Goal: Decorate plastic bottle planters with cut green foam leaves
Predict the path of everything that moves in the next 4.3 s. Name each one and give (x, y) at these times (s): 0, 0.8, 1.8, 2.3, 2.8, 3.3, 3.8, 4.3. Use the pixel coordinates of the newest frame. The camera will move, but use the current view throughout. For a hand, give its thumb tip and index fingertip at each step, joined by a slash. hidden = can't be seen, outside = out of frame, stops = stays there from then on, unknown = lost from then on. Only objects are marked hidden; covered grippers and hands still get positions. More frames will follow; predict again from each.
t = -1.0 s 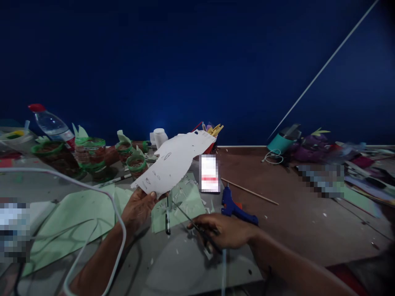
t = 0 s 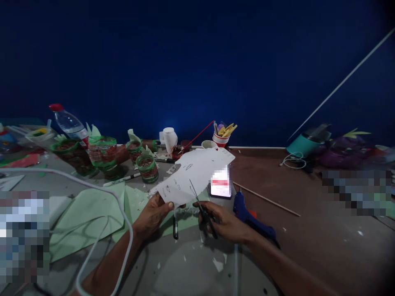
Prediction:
white paper cutout: (193, 173) (204, 167) (214, 178) (184, 155) (180, 163) (183, 166) (181, 168) (183, 170)
black-handled scissors: (201, 209) (230, 191) (236, 190) (214, 205) (205, 210) stops
left hand: (173, 202)/(176, 188) (174, 204)/(177, 188) (185, 210)/(189, 203) (169, 194)/(171, 185) (170, 194)/(170, 184) (173, 193)/(170, 184) (171, 191)/(174, 186) (173, 194)/(180, 189)
right hand: (201, 226)/(192, 208) (237, 195)/(218, 192) (232, 187)/(235, 183) (213, 216)/(205, 203) (201, 225)/(196, 211) (200, 227)/(195, 215) (202, 220)/(197, 215) (206, 216)/(197, 216)

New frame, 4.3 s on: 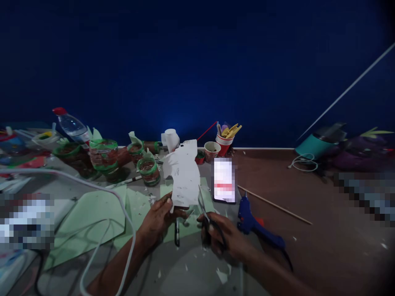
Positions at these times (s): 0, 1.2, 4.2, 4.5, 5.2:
white paper cutout: (185, 173) (184, 173) (180, 176) (180, 176) (176, 176)
black-handled scissors: (206, 218) (203, 222) (218, 239) (217, 234) (217, 234)
black and clear pen: (177, 229) (177, 229) (177, 229) (177, 229) (198, 210)
left hand: (174, 199)/(181, 194) (180, 205)/(182, 204) (179, 215)/(181, 193) (179, 214)/(181, 194) (176, 205)/(178, 199)
right hand: (208, 225)/(199, 222) (205, 236)/(197, 233) (237, 241)/(217, 234) (217, 239)/(212, 241) (178, 242)/(177, 241)

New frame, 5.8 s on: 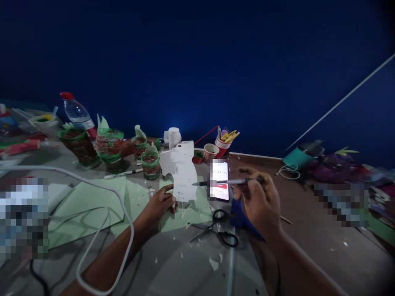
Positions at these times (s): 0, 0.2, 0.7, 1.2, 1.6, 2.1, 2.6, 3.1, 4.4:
black and clear pen: (223, 183) (220, 182) (214, 191) (209, 181) (215, 189) (214, 192) (216, 194) (211, 198) (211, 199)
left hand: (178, 198)/(176, 187) (177, 206)/(176, 183) (179, 208)/(184, 198) (183, 213)/(185, 200) (182, 215)/(186, 205) (182, 212)/(182, 208) (181, 213)/(185, 200) stops
right hand: (249, 180)/(251, 184) (236, 172)/(235, 173) (228, 172)/(218, 179) (222, 181)/(218, 181) (214, 186)/(208, 188) (204, 195)/(202, 193) (203, 199)/(203, 197) (200, 203)/(196, 202) (200, 203)/(196, 203)

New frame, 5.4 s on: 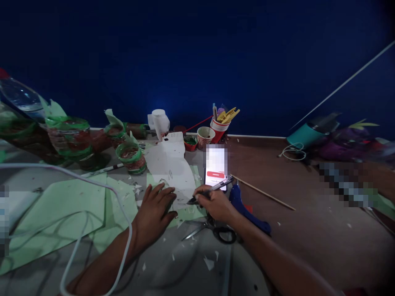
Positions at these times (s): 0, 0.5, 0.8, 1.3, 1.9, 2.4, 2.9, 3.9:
black and clear pen: (210, 190) (208, 193) (204, 196) (204, 195) (209, 192) (211, 191) (211, 190) (203, 198)
right hand: (197, 196)/(195, 198) (195, 198)/(191, 198) (192, 201)/(187, 200) (191, 201)/(186, 201) (196, 199)/(192, 200) (198, 197)/(194, 199) (198, 195)/(194, 196) (192, 203)/(186, 202)

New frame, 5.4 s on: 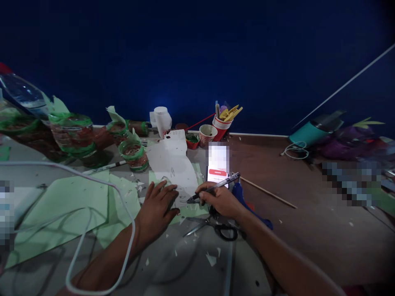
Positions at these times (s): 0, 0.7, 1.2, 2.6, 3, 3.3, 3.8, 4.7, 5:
black and clear pen: (214, 187) (205, 193) (210, 190) (224, 187) (210, 200) (206, 201) (208, 202) (212, 206) (212, 209)
small brown and green bottle planter: (133, 155) (133, 155) (133, 155) (133, 155) (133, 155) (133, 155) (133, 155) (130, 155) (118, 161)
left hand: (174, 209)/(178, 195) (174, 208)/(178, 195) (174, 208)/(178, 195) (174, 208)/(179, 197) (172, 204)/(175, 192) (171, 202)/(175, 194) (168, 198)/(172, 189) (166, 192)/(163, 174) (174, 214)/(177, 176)
right hand: (199, 195)/(196, 195) (193, 200)/(187, 199) (197, 197)/(193, 197) (207, 185)/(198, 179) (201, 193)/(193, 181) (201, 195)/(192, 185) (203, 192)/(195, 180) (201, 195)/(194, 180) (201, 196)/(194, 183)

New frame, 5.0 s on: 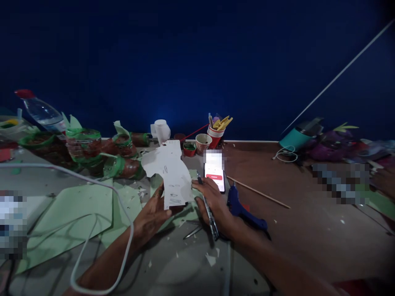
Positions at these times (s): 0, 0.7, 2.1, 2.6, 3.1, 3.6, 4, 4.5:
white paper cutout: (171, 170) (169, 159) (174, 154) (172, 156) (172, 158) (167, 156) (167, 155) (162, 154)
black-handled scissors: (204, 226) (204, 226) (209, 224) (205, 224) (223, 214) (201, 214) (199, 216) (186, 210)
black and clear pen: (209, 210) (203, 207) (171, 207) stops
small brown and green bottle planter: (125, 169) (117, 188) stops
left hand: (174, 211)/(177, 180) (169, 203)/(164, 174) (162, 196)/(161, 174) (160, 198)/(160, 174) (159, 196)/(161, 175) (155, 193)/(155, 173) (153, 190)/(153, 172) (153, 188)/(150, 171)
right hand: (199, 199)/(192, 186) (200, 195)/(193, 183) (224, 227)/(211, 213) (222, 228)/(210, 223) (237, 228)/(223, 210) (204, 230)/(195, 218) (205, 231)/(194, 222) (189, 226)/(180, 212)

